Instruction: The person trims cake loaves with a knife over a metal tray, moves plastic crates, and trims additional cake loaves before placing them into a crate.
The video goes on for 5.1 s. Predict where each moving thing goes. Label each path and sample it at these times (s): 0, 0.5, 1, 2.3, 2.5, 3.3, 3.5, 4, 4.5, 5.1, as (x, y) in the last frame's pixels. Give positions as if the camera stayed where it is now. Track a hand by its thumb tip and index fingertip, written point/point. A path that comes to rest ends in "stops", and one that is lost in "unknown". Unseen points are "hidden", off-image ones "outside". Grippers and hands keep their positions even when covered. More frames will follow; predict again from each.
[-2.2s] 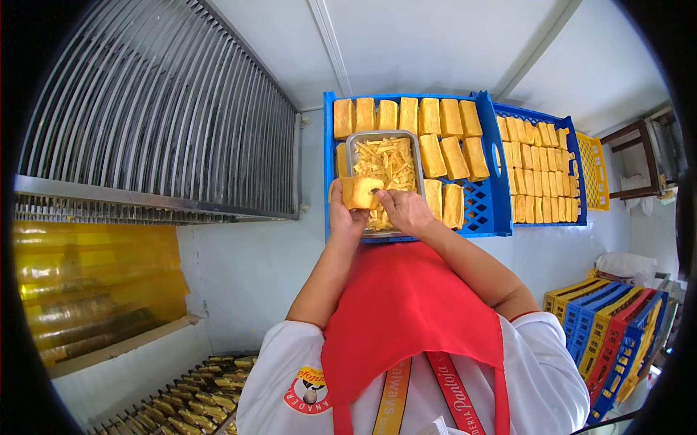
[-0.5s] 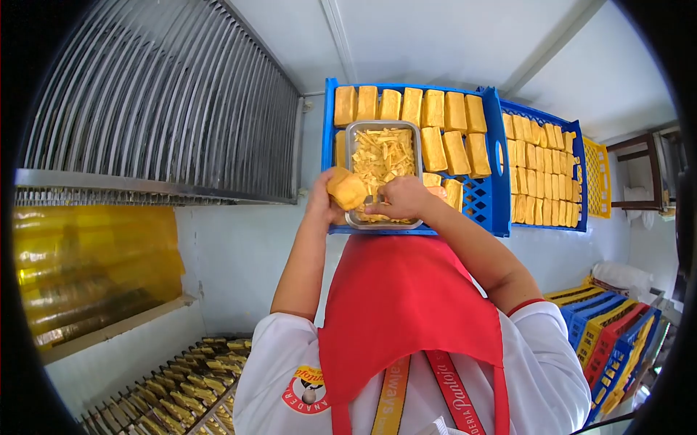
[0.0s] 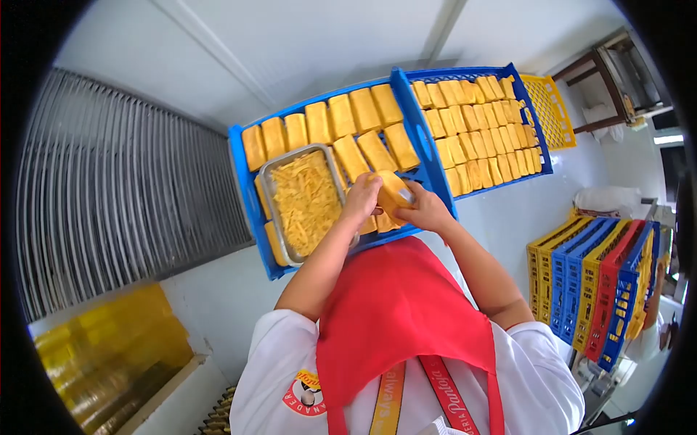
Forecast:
orange-handled knife: (415, 202) (430, 231) (434, 206) (323, 242) (313, 242) (307, 227) (334, 242) (325, 228) (324, 240) (329, 221)
yellow cake loaf: (393, 196) (408, 199) stops
yellow cake loaf: (402, 147) (403, 145) (369, 171) (280, 226) (281, 222) (286, 227) (283, 224) (266, 224) (266, 225) (262, 229)
left hand: (382, 181)/(377, 179) (403, 155)/(418, 147) (378, 188)/(365, 156) (297, 234)/(270, 235) (295, 232)/(269, 234) (282, 242)/(275, 217) (278, 238)/(272, 215) (272, 238)/(266, 219) (277, 238)/(276, 223) (252, 228)/(256, 216)
right hand: (395, 210)/(407, 188) (413, 214)/(424, 204) (419, 180)/(421, 185) (282, 247)/(314, 230) (278, 244)/(308, 237) (294, 231)/(311, 231) (297, 222)/(317, 243) (288, 233)/(321, 223) (284, 241)/(313, 232) (319, 223)/(329, 221)

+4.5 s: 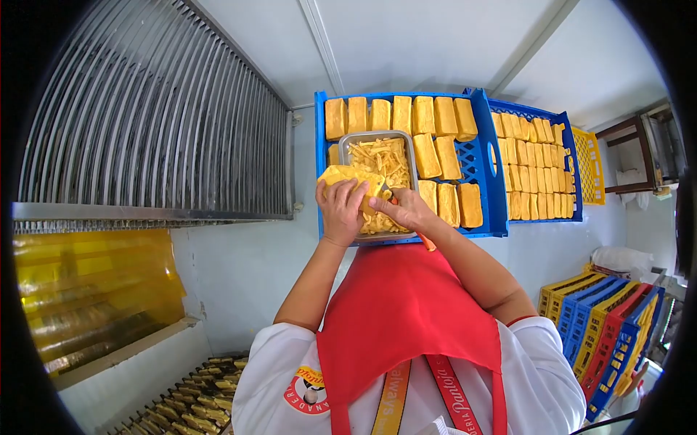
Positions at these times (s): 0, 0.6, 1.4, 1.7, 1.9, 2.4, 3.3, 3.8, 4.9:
orange-handled knife: (405, 214) (405, 202) (390, 197) (392, 211) (392, 196) (386, 202) (390, 207) (390, 199) (397, 206)
yellow cake loaf: (352, 185) (340, 190) (360, 206) (357, 201) (359, 194) (362, 189) (365, 197) (346, 188) (360, 203)
left hand: (358, 202)/(367, 184) (334, 184)/(337, 176) (355, 180)/(372, 188) (351, 180)/(367, 187) (348, 180)/(364, 181) (347, 185)/(362, 179) (350, 179)/(366, 185) (352, 185)/(320, 186) (358, 203)/(349, 176)
right hand: (370, 204)/(391, 207) (397, 201)/(404, 202) (374, 231)/(392, 198) (371, 228)/(393, 211) (370, 224)/(395, 200) (364, 208)/(384, 202) (370, 218)/(392, 208) (365, 213)/(392, 201) (379, 184)/(386, 202)

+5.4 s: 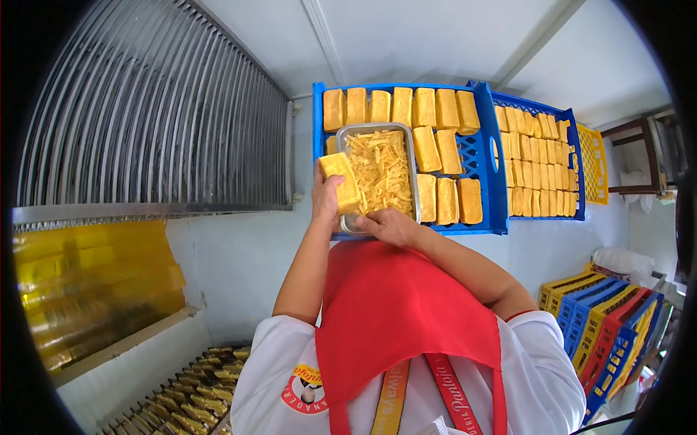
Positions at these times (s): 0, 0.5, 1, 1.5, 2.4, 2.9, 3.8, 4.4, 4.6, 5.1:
orange-handled knife: (377, 225) (453, 224) (466, 212) (464, 204) (440, 213) (473, 184) (463, 206) (460, 197) stops
metal tray of cake trimmings: (378, 176) (378, 176) (378, 176) (379, 176) (390, 188) (416, 197) (432, 194) stops
yellow cake loaf: (340, 183) (454, 147) (469, 156) stops
pair of yellow cake loaves: (345, 108) (345, 108) (345, 108) (345, 108) (349, 106) (374, 110) (430, 222) (415, 190) stops
left hand: (341, 179)/(323, 158) (462, 152)/(443, 115) (474, 145)/(465, 145) (347, 121)/(339, 112) (369, 109)/(331, 89) (385, 125)/(346, 75) (429, 255)/(420, 179) (423, 219)/(394, 154) (423, 218)/(398, 151) (422, 206)/(406, 165)
right hand: (357, 223)/(364, 227) (443, 230)/(452, 229) (452, 217)/(457, 209) (454, 200)/(455, 199) (435, 216)/(442, 208) (466, 181)/(462, 165) (447, 201)/(449, 205) (446, 194)/(448, 198) (447, 197)/(445, 199) (436, 203)/(450, 201)

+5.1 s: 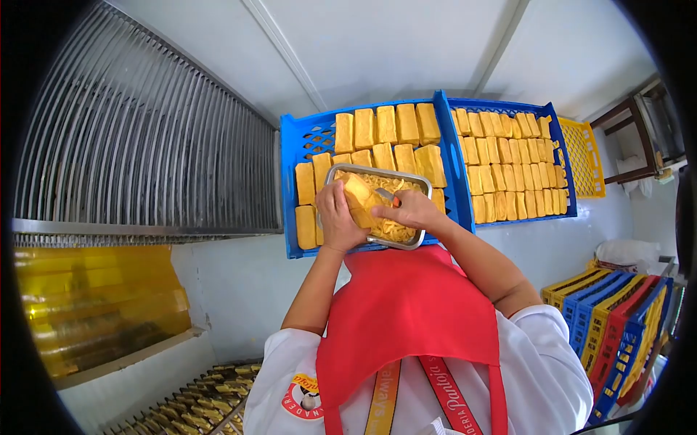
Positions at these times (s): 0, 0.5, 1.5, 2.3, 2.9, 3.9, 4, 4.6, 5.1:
orange-handled knife: (400, 203) (394, 211) (392, 199) (405, 191) (405, 204) (413, 194) (413, 196) (417, 203) (413, 208)
pair of yellow cake loaves: (357, 200) (350, 199) (353, 209) (368, 212) (366, 213) (367, 213) (368, 213) (360, 199) (364, 199)
left hand: (369, 217)/(341, 181) (367, 212)/(350, 185) (364, 224)/(360, 196) (370, 241)/(347, 179) (350, 188)/(371, 199) (355, 181)/(371, 195) (356, 181)/(373, 195) (333, 182)/(362, 186) (340, 181)/(366, 183)
right hand: (374, 213)/(399, 211) (368, 217)/(394, 220) (367, 214)/(398, 209) (387, 191)/(397, 197) (384, 202)/(397, 205) (380, 205)/(399, 199) (378, 206)/(401, 203) (387, 203)/(403, 205) (383, 213)/(402, 214)

